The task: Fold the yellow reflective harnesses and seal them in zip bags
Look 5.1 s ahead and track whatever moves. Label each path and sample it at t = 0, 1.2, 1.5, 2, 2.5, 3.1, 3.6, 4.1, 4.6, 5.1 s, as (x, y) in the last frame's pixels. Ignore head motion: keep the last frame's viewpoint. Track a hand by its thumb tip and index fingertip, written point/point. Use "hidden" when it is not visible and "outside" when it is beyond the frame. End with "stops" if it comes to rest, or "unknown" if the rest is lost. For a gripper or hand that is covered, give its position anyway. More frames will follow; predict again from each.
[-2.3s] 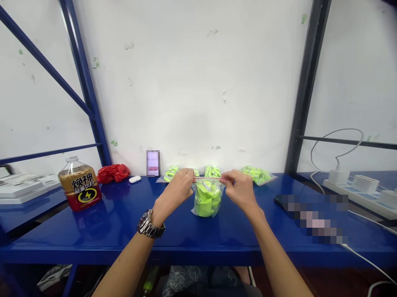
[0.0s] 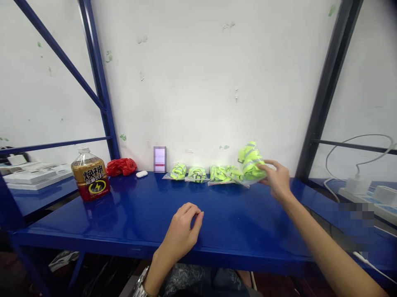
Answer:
yellow reflective harness: hidden (209, 185) (208, 185) (212, 190) (208, 192) (219, 190) (221, 196) (204, 189) (201, 195) (205, 200)
clear zip bag: hidden (210, 190) (209, 189) (213, 193) (207, 195) (218, 191) (225, 195) (237, 181) (241, 188) (259, 185)
left hand: (202, 213)/(203, 219) (215, 198)/(215, 203) (212, 196)/(213, 203) (203, 195)/(203, 198) (194, 191)/(194, 195) (200, 188)/(195, 193) (212, 201)/(208, 190) (191, 187)/(191, 190) (187, 190)/(187, 179) (200, 211)/(203, 200)

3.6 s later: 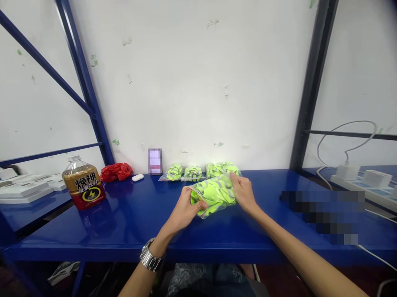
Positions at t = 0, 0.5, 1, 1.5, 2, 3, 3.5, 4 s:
yellow reflective harness: (214, 194) (197, 188) (194, 195) (198, 200) (198, 199) (203, 211) (202, 191) (203, 178)
clear zip bag: (218, 192) (231, 177) (235, 184) (253, 180) stops
left hand: (206, 200)/(202, 189) (186, 187)/(186, 190) (182, 191)/(182, 180) (196, 210)/(198, 199) (220, 247)/(227, 238) (209, 199)/(197, 192) (207, 178)/(197, 174) (199, 139)/(195, 143)
right hand: (231, 173)/(239, 188) (246, 160)/(245, 171) (235, 177)/(241, 171) (273, 186)/(264, 183) (214, 205)/(206, 188) (221, 225)/(222, 213) (215, 208)/(217, 200) (220, 188)/(215, 187)

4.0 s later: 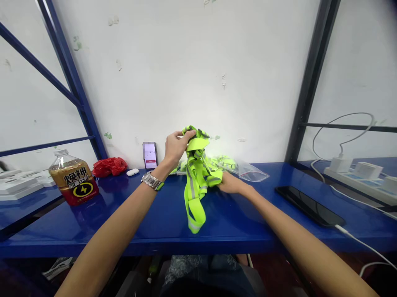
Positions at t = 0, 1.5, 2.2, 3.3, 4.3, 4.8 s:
yellow reflective harness: (198, 172) (212, 177) (224, 168) (206, 167) (197, 165) (197, 167)
left hand: (194, 131)/(189, 136) (218, 171)/(207, 146) (226, 187)/(223, 171) (188, 162)/(191, 144) (202, 189)/(198, 180) (203, 190)/(200, 182)

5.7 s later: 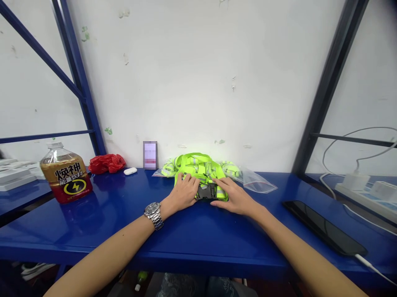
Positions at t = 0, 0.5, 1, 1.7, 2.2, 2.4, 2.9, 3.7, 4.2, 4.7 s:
yellow reflective harness: (198, 172) (198, 172) (198, 172) (207, 175) (200, 175) (199, 176) (200, 176) (199, 178) (203, 175) (205, 176)
left hand: (199, 194)/(198, 185) (201, 192)/(199, 180) (209, 195)/(200, 180) (188, 171)/(186, 171) (195, 189)/(198, 180) (194, 189)/(197, 182) (194, 190)/(196, 182) (195, 190)/(199, 182) (212, 185)/(211, 203) (204, 165)/(208, 172)
right hand: (215, 201)/(212, 179) (218, 191)/(214, 175) (224, 187)/(216, 171) (256, 162)/(243, 169) (225, 186)/(220, 168) (223, 188)/(218, 170) (225, 188)/(219, 170) (216, 193)/(213, 172) (227, 172)/(225, 161) (223, 171)/(222, 166)

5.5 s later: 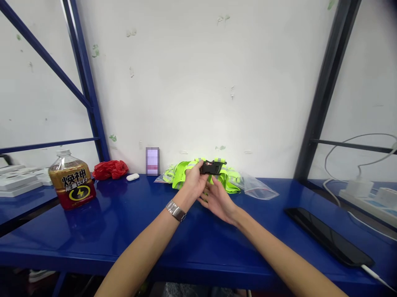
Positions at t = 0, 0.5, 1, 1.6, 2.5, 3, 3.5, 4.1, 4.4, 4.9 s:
yellow reflective harness: (200, 175) (205, 177) (204, 182) (199, 187) (198, 192) (195, 189) stops
left hand: (202, 160)/(201, 161) (205, 185)/(198, 176) (204, 190)/(195, 187) (202, 210)/(208, 209) (207, 210)/(209, 210) (203, 212)/(204, 205) (210, 226)/(208, 212) (207, 226)/(209, 214) (200, 215)/(205, 212) (201, 207)/(202, 210)
right hand: (211, 176)/(195, 178) (222, 176)/(223, 173) (218, 189)/(217, 192) (221, 213)/(214, 212) (209, 219)/(217, 219) (206, 206)/(204, 197) (210, 206)/(205, 195) (214, 224)/(204, 209) (213, 217)/(207, 207) (213, 210)/(207, 204)

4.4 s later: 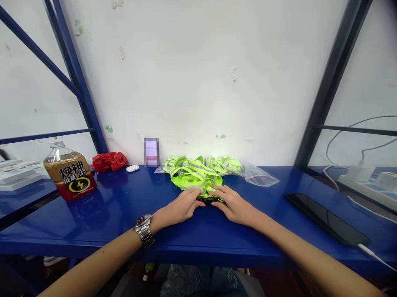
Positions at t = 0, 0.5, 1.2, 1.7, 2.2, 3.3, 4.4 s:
left hand: (202, 202)/(206, 200) (202, 194)/(203, 197) (203, 199)/(202, 192) (201, 197)/(207, 185) (202, 191)/(200, 195) (203, 187)/(202, 184) (197, 195)/(201, 194)
right hand: (214, 204)/(208, 194) (214, 197)/(208, 192) (215, 199)/(206, 186) (216, 194)/(211, 189) (212, 195)/(209, 188) (210, 178)/(213, 183) (213, 205)/(211, 183)

